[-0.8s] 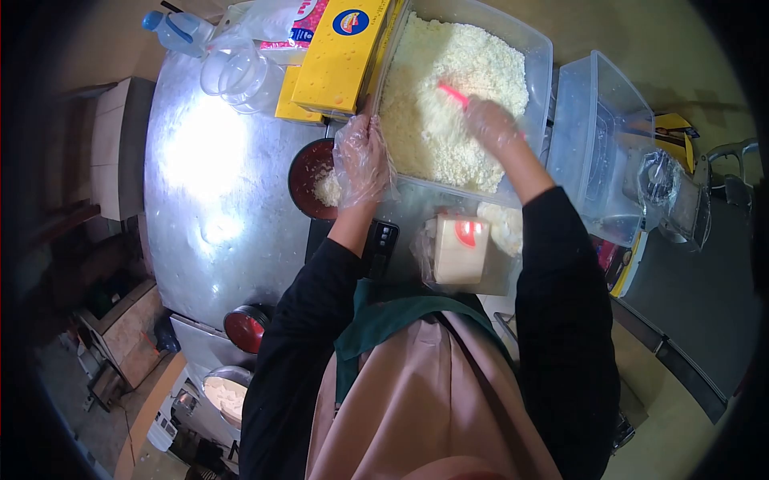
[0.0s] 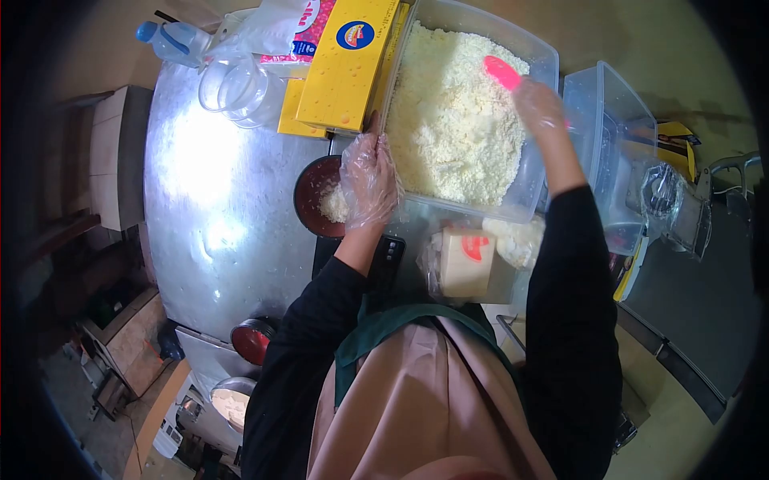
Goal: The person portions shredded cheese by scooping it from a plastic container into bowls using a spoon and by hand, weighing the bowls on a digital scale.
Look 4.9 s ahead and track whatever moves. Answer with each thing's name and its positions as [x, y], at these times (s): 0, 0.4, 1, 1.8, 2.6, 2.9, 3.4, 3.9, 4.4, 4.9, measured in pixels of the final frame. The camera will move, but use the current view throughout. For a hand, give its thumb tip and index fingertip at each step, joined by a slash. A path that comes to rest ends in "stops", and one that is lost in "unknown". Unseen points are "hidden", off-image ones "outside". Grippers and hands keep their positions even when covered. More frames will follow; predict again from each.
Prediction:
pink plastic spoon: [508, 78] [514, 52] [459, 118] [487, 99] [473, 130] [494, 98] [490, 69] [454, 97] [502, 130] [511, 143]
right hand: [515, 93]/[523, 88] [516, 69]/[519, 64] [467, 124]/[477, 122] [502, 110]/[510, 110] [491, 138]/[501, 128] [500, 120]/[512, 102] [506, 77]/[509, 80] [469, 110]/[470, 118] [508, 150]/[517, 150] [513, 161]/[519, 159]

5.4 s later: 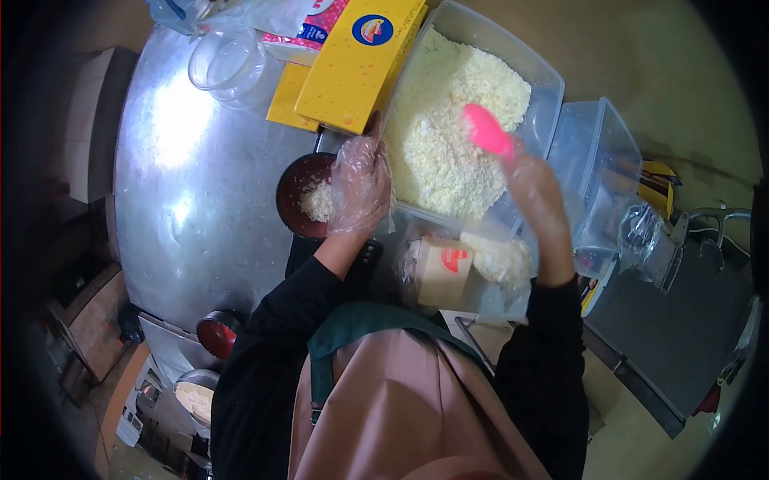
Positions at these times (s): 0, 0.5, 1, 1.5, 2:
pink plastic spoon: [493, 136] [460, 167] [477, 196] [495, 149] [461, 192]
right hand: [504, 153]/[508, 143] [482, 180]/[486, 161] [474, 214]/[477, 214] [489, 170]/[496, 167] [471, 209]/[477, 212]

